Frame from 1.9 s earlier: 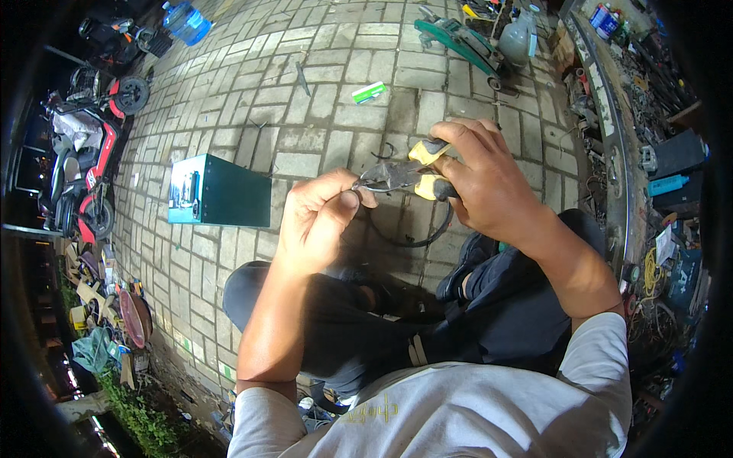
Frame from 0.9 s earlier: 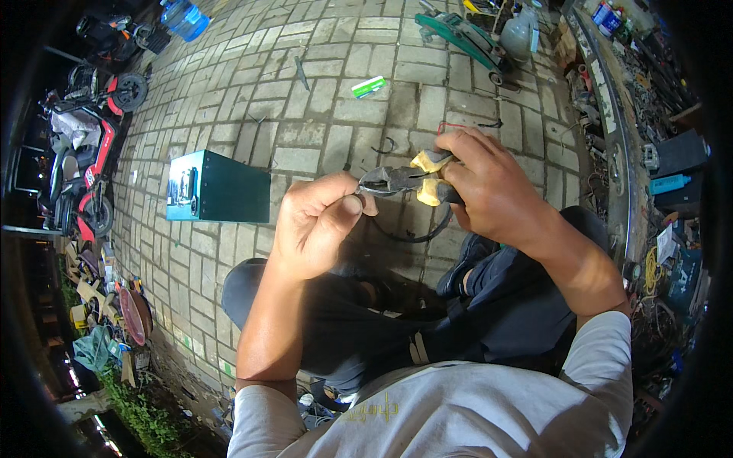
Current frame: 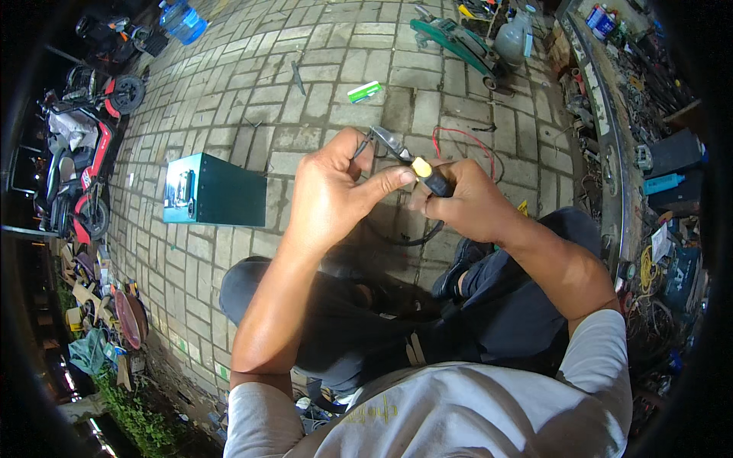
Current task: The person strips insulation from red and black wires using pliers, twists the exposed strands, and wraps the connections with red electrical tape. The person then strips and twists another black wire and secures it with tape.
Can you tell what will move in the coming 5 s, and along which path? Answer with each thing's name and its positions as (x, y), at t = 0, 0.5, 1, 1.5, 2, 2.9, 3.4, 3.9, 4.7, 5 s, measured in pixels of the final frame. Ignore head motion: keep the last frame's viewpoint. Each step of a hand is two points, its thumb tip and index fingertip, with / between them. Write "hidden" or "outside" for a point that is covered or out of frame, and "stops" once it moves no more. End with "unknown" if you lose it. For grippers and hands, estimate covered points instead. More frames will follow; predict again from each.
yellow and black pliers: (417, 164) (417, 167) (455, 114) (419, 201) (424, 164) (406, 163) (423, 163) (418, 160) (401, 164) (402, 167)
short black wire: (359, 151) (355, 150) (369, 163) (350, 168) (361, 185) (353, 157) (338, 148) (347, 217) (355, 211) (353, 209)
left hand: (408, 172)/(356, 181) (401, 158)/(363, 175) (408, 173)/(380, 182) (379, 176)/(376, 155) (365, 192)/(365, 190) (390, 161)/(350, 187) (343, 155)/(355, 162) (347, 161)/(364, 152) (344, 163)/(347, 154) (349, 164)/(348, 156)
right hand: (421, 205)/(419, 203) (432, 216)/(423, 214) (453, 155)/(439, 153) (443, 233)/(421, 223) (455, 170)/(447, 154) (420, 185)/(420, 173) (439, 201)/(418, 200) (442, 191)/(435, 163) (425, 191)/(419, 165) (424, 197)/(419, 173)

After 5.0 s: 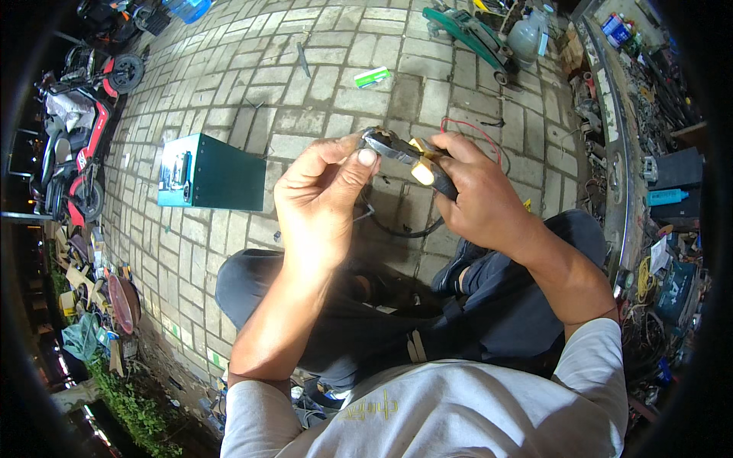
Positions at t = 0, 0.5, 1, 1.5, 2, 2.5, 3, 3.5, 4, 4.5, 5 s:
yellow and black pliers: (417, 159) (421, 153) (414, 164) (415, 171) (417, 170) (422, 161) (441, 147) (418, 131) (421, 138) (407, 127) (410, 115)
short black wire: (366, 204) (373, 208) (358, 141) (368, 213) (373, 217) (364, 145) (355, 135) (353, 137) (358, 140) (364, 121) (359, 104)
left hand: (365, 154)/(364, 145) (361, 154)/(370, 156) (361, 153)/(361, 151) (362, 156)/(362, 150) (363, 159)/(370, 157) (402, 152)/(364, 177) (360, 140)/(375, 125) (365, 142)/(368, 132) (400, 142)/(361, 168) (403, 109)/(364, 146) (362, 112)/(366, 124)
right hand: (438, 192)/(435, 167) (444, 177)/(436, 154) (432, 197)/(425, 177) (432, 200)/(416, 180) (432, 197)/(417, 165) (437, 189)/(433, 172) (457, 176)/(450, 152) (440, 148)/(439, 132) (445, 169)/(441, 146) (420, 162)/(413, 154) (430, 152)/(426, 136)

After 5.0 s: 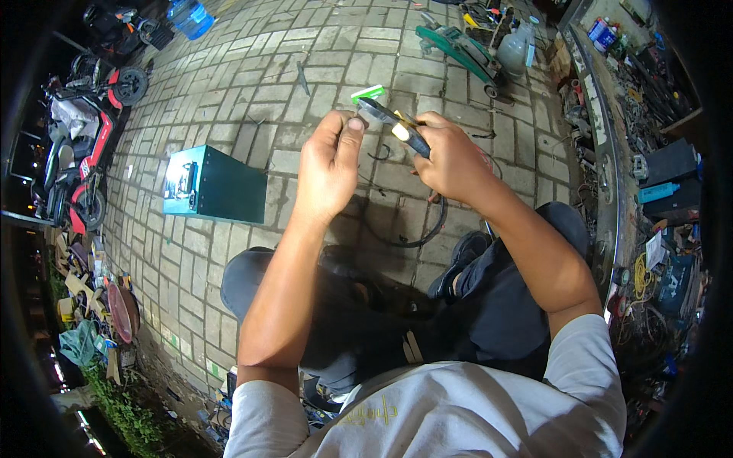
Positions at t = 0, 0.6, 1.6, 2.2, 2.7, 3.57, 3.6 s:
yellow and black pliers: (401, 127) (425, 142) (413, 166) (416, 168) (415, 173) (413, 160) (413, 160)
short black wire: (354, 117) (355, 115) (279, 212) (278, 198) (285, 211) (356, 141) (356, 141)
left hand: (357, 123)/(361, 135) (352, 139)/(348, 115) (353, 160)/(360, 122) (354, 167)/(364, 136) (358, 172)/(364, 138) (361, 151)/(361, 132) (362, 151)/(363, 131)
right hand: (419, 159)/(415, 145) (438, 175)/(423, 163) (428, 213)/(416, 211) (432, 206)/(428, 208) (430, 208)/(430, 214) (433, 192)/(431, 171) (432, 191)/(431, 169)

